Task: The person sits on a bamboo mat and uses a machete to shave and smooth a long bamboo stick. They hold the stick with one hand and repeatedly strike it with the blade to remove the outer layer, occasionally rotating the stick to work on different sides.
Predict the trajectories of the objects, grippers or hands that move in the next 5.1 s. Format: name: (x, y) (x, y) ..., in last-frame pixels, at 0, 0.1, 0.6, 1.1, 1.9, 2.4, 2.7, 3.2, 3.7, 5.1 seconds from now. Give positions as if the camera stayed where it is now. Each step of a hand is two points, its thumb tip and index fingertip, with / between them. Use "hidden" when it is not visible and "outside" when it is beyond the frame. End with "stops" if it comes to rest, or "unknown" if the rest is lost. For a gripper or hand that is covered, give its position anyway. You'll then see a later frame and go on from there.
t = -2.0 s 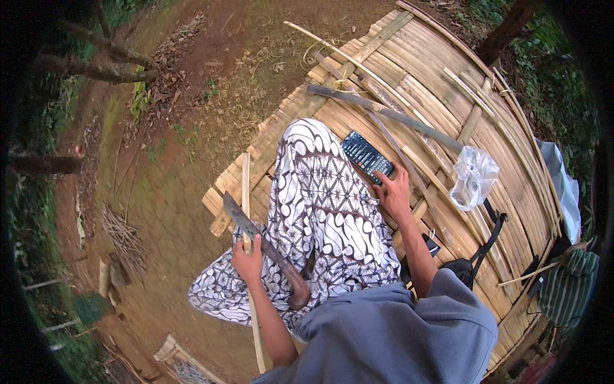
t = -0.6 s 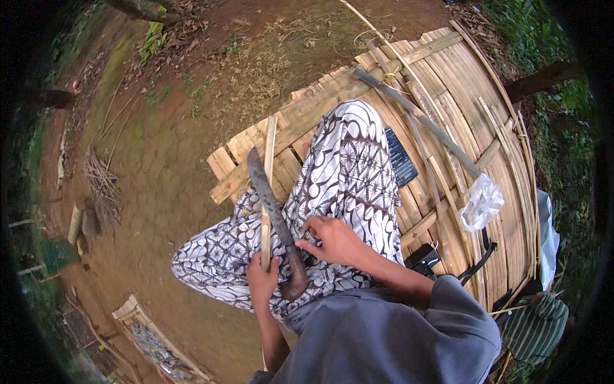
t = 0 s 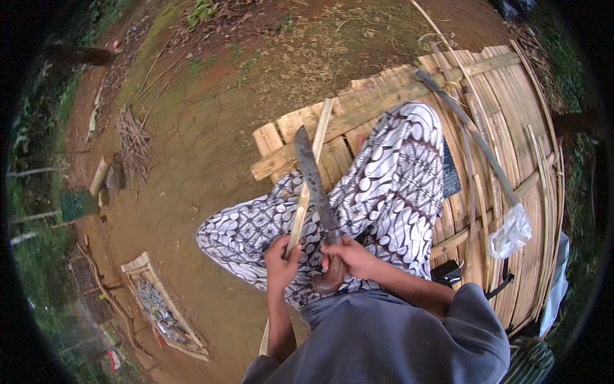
machete with wooden handle: (322, 206) (324, 197) (273, 229) (268, 245) (238, 122) (338, 25) (331, 21) (290, 63) (308, 53) (315, 48)
long flat bamboo stick: (299, 219) (300, 220) (286, 187) (264, 187) (236, 221) (238, 214) (222, 228) (121, 192) hidden (62, 321)
left hand: (298, 246)/(294, 240) (299, 244)/(297, 239) (277, 244)/(294, 249) (258, 258)/(275, 274) (244, 272)/(262, 281) (244, 295)/(262, 300) (241, 261)/(250, 260) (171, 232)/(166, 226) unknown
right hand: (324, 249)/(321, 249) (330, 224)/(324, 235) (326, 260)/(337, 242) (321, 250)/(336, 223) (282, 129)/(299, 115) (327, 26)/(342, 40) (342, 52)/(336, 74) (311, 98)/(313, 114) (318, 91)/(318, 108) (326, 83)/(323, 100)

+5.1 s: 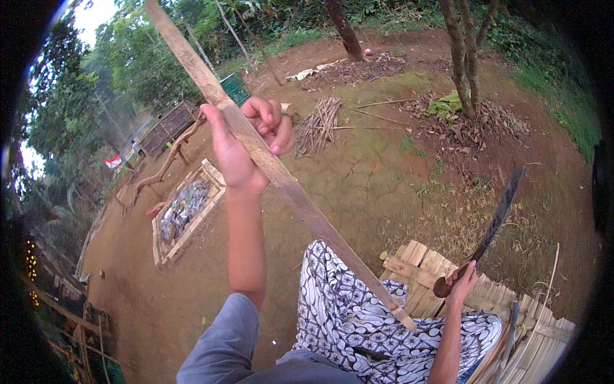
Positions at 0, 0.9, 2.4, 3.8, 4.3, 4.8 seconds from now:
machete with wooden handle: (489, 235) (482, 234) (434, 257) (448, 223) (356, 281) (348, 286)
long flat bamboo stick: (273, 168) (275, 126) (399, 249) (362, 267) (378, 280) (367, 279)
left hand: (203, 100)/(259, 124) (208, 29)/(231, 35) (404, 245)/(398, 256) (366, 270)/(362, 278) (369, 283)/(369, 294) (354, 287)/(351, 297)
right hand: (475, 262)/(463, 269) (470, 260)/(460, 269) (440, 282)/(447, 279) (433, 268)/(426, 274) (380, 300)/(393, 292) (378, 298)/(393, 290)

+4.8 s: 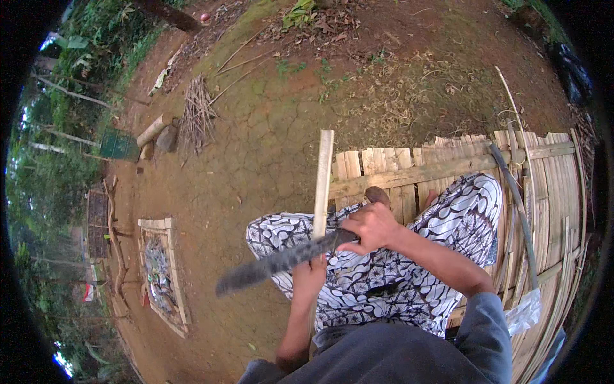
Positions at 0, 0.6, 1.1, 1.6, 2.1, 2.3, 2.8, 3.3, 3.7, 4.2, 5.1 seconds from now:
machete with wooden handle: (305, 252) (311, 189) (306, 229) (317, 224) (326, 149) (309, 215) (378, 98) (306, 227) (311, 219) (356, 129) (300, 247)
long flat bamboo stick: (319, 230) (301, 232) (307, 224) (314, 234) (312, 239) (314, 233) (312, 244) (307, 243) (331, 232) (292, 234) (325, 228)
left hand: (312, 248)/(318, 258) (301, 242)/(308, 254) (306, 241)/(310, 250) (310, 247)/(316, 257) (313, 248)/(317, 258) (316, 242)/(321, 253) (306, 253)/(312, 273) (302, 245)/(316, 260) (313, 241)/(327, 260) (298, 238)/(300, 242) (327, 253)/(331, 254)
right hand: (343, 243)/(354, 222) (348, 205)/(365, 194) (342, 227)/(361, 213) (349, 216)/(366, 203) (359, 177)/(375, 173) (350, 216)/(363, 203) (388, 154)/(391, 167) (343, 226)/(355, 209) (341, 218)/(357, 208) (374, 178)/(377, 186) (341, 246)/(348, 230)

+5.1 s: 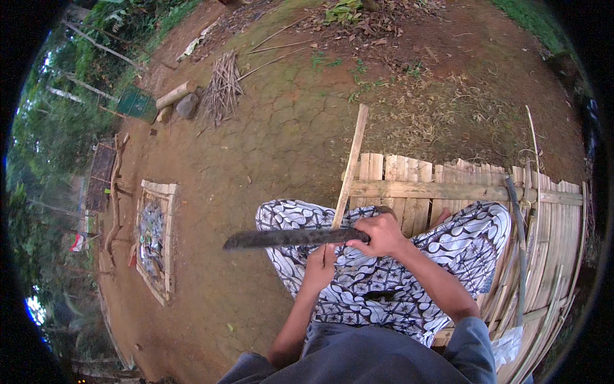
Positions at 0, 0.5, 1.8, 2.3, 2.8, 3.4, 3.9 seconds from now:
machete with wooden handle: (309, 237) (363, 176) (323, 221) (341, 177) (410, 132) (413, 130) (435, 133)
long flat bamboo stick: (337, 223) (314, 242) (323, 238) (318, 243) (322, 224) (353, 248) (361, 264)
left hand: (334, 248)/(337, 250) (312, 262)/(312, 260) (317, 260)/(321, 267) (315, 269)/(319, 276) (324, 259)/(331, 264) (346, 270)/(351, 282) (347, 287)/(350, 297)
right hand: (350, 243)/(360, 229) (370, 197)/(380, 200) (363, 218)/(373, 209) (373, 199)/(384, 196) (414, 168)/(403, 189) (397, 179)/(396, 169) (417, 166)/(413, 177)

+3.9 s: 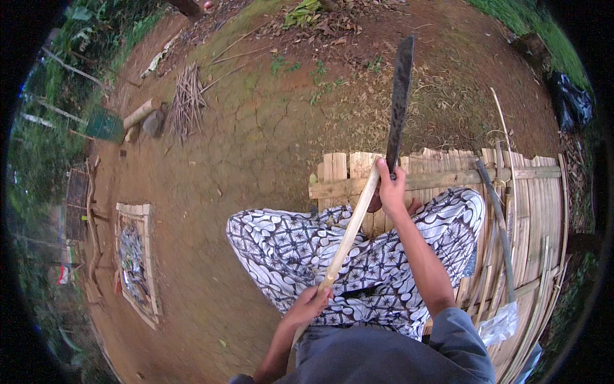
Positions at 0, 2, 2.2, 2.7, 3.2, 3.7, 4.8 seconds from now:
machete with wooden handle: (396, 125) (287, 265) (286, 194) (345, 135) (297, 231) (292, 244) (284, 259)
long flat bamboo stick: (337, 264) (294, 239) (289, 236) (319, 241) (307, 237) (296, 232) (282, 240)
left hand: (326, 289)/(331, 298) (290, 266)/(297, 279) (287, 268)/(296, 280) (311, 282)/(316, 295) (302, 265)/(308, 280) (293, 268)/(295, 280) (275, 264)/(287, 276)
right hand: (381, 160)/(378, 172) (328, 237)/(336, 225) (334, 216)/(345, 209) (353, 179)/(360, 184) (338, 218)/(349, 204) (331, 228)/(340, 216) (325, 245)/(337, 230)

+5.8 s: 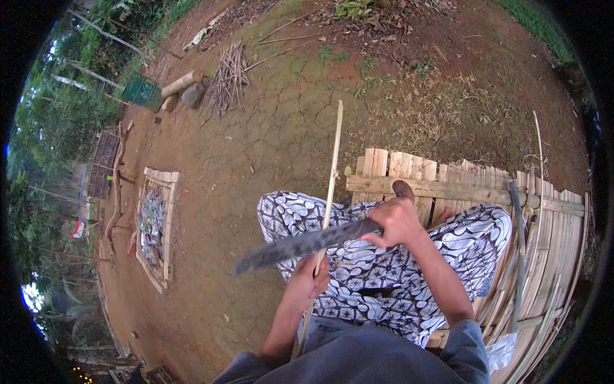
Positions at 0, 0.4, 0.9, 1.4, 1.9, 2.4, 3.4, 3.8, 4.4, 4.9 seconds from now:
machete with wooden handle: (321, 239) (320, 233) (360, 142) (346, 159) (330, 227) (368, 131) (330, 199) (322, 231) (328, 196) (328, 181)
long flat bamboo stick: (324, 230) (331, 225) (334, 220) (329, 221) (335, 226) (367, 211) (319, 207) (328, 218) (322, 221) (321, 222)
left hand: (314, 251)/(323, 268) (317, 249)/(326, 267) (319, 249)/(330, 267) (316, 250)/(327, 267) (321, 254)/(329, 269) (339, 249)/(347, 274) (316, 235)/(318, 256) (319, 233)/(326, 255) (317, 233)/(325, 254) (317, 240)/(323, 262)
right hand: (363, 234)/(377, 217) (365, 233)/(377, 217) (400, 176)/(408, 179) (384, 188)/(395, 185) (372, 216)/(381, 200) (400, 168)/(401, 176) (371, 214)/(383, 197) (365, 223)/(378, 209) (367, 215)/(382, 203) (369, 205)/(384, 197)

